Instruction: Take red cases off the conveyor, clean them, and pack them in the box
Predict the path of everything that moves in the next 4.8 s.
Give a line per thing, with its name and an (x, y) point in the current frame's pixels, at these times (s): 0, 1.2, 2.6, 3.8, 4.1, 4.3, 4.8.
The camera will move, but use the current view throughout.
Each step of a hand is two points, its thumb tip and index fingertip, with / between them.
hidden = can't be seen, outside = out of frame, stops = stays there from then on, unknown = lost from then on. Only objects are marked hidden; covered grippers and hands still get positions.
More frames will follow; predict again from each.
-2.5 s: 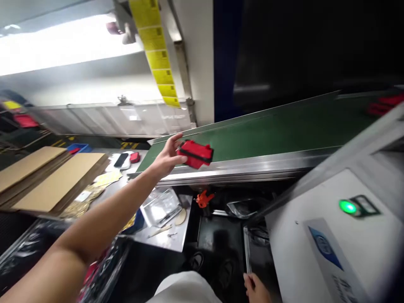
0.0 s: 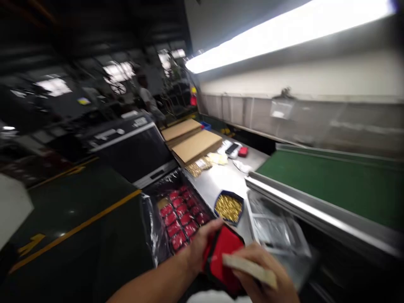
red case with black trim: (224, 257) (229, 238) (247, 253) (252, 252) (242, 246) (237, 246) (235, 248)
rounded beige scraper: (249, 268) (306, 280) hidden hidden (294, 263) stops
metal nail clipper: (272, 277) (272, 277) (272, 277) (272, 277) (272, 277) (272, 277) (278, 267)
left hand: (217, 220)/(234, 240) (214, 205)/(231, 209) (244, 242)/(258, 224) outside/(253, 221) (251, 286)/(243, 218) (246, 277)/(240, 225) (244, 281)/(241, 227)
right hand: (241, 268)/(236, 262) (303, 276)/(317, 285) (259, 251)/(258, 243) (279, 243)/(265, 237) (289, 252)/(286, 256) (274, 281)/(276, 273) (274, 266)/(275, 267)

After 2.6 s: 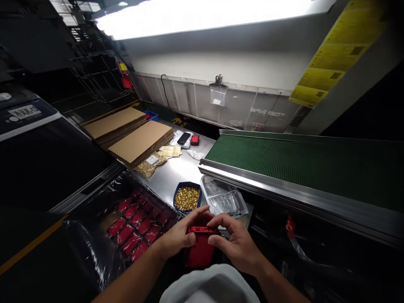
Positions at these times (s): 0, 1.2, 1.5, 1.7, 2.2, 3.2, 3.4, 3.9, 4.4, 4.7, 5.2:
red case with black trim: (201, 246) (203, 246) (194, 244) (191, 245) (189, 247) (195, 269) (195, 272) (194, 277) (182, 265) (181, 262) (178, 272)
metal nail clipper: (228, 238) (228, 238) (228, 238) (228, 238) (230, 230) (224, 241) (225, 239) (221, 246) (239, 258) (232, 241) (239, 243)
left hand: (195, 241)/(209, 210) (215, 292)/(201, 216) (204, 282)/(195, 212) (200, 273)/(193, 220) (200, 275)/(194, 222) (193, 290)/(203, 236) (192, 294)/(203, 237) (188, 302)/(204, 244) (193, 299)/(189, 232) (190, 267)/(188, 234) (179, 245)/(175, 252)
right hand: (211, 238)/(210, 229) (224, 226)/(214, 224) (235, 218)/(234, 221) (228, 242)/(230, 235) (227, 233)/(228, 232) (226, 245)/(222, 233) (230, 242)/(226, 230) (228, 256)/(222, 243) (242, 258)/(241, 242) (230, 240)/(231, 238) (239, 246)/(239, 243)

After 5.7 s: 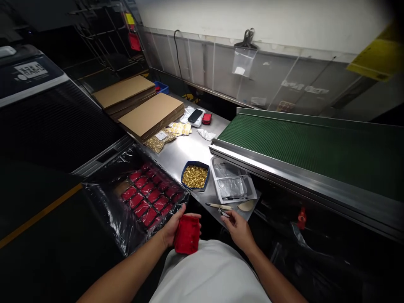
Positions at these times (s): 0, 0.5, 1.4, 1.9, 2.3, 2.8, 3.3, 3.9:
red case with black trim: (187, 234) (188, 233) (193, 235) (192, 239) (193, 239) (192, 243) (193, 239) (190, 231)
metal nail clipper: (225, 215) (189, 213) (195, 211) (194, 214) (195, 214) (192, 218) (199, 214) (188, 220)
left hand: (189, 205)/(201, 217) (176, 193)/(199, 201) (183, 192)/(206, 203) (185, 193)/(206, 206) (183, 193)/(205, 206) (186, 195)/(209, 211) (182, 194)/(204, 205) (174, 194)/(200, 198)
right hand: (223, 217)/(224, 216) (190, 220)/(192, 219) (198, 219)/(198, 218) (199, 221)/(197, 215) (200, 222)/(197, 217) (201, 227)/(193, 213) (205, 228)/(202, 219) (191, 224)/(190, 232)

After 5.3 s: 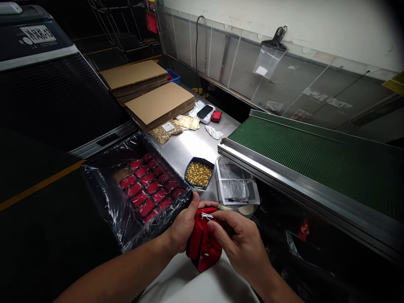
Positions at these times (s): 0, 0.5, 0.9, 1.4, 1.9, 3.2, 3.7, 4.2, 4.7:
red case with black trim: (205, 239) (211, 226) (226, 233) (221, 233) (223, 225) (225, 237) (212, 229) (231, 230) (248, 228)
metal nail clipper: (208, 216) (226, 215) (235, 202) (234, 203) (243, 202) (257, 203) (229, 215) hidden hidden
left hand: (196, 193)/(216, 205) (191, 191)/(208, 199) (215, 225)/(225, 210) (226, 251)/(220, 198) (215, 233)/(211, 211) (230, 232)/(232, 214) (203, 214)/(222, 205) (238, 255)/(233, 205) (243, 245)/(260, 217)
right hand: (214, 227)/(210, 220) (230, 224)/(227, 215) (241, 202)/(233, 212) (242, 204)/(232, 212) (250, 204)/(235, 204) (258, 208)/(253, 204) (227, 219)/(229, 217) (232, 214)/(233, 213) (266, 222)/(251, 210)

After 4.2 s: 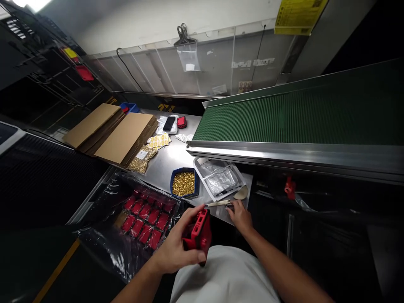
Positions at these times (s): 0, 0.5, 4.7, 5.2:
red case with black trim: (198, 235) (218, 223) hidden hidden
cream-handled trimming knife: (218, 203) hidden (207, 215) (225, 218)
left hand: (205, 260)/(201, 206) (222, 241)/(227, 206) unknown
right hand: (227, 207)/(229, 205) (228, 209)/(222, 201) (208, 225)/(211, 216) unknown

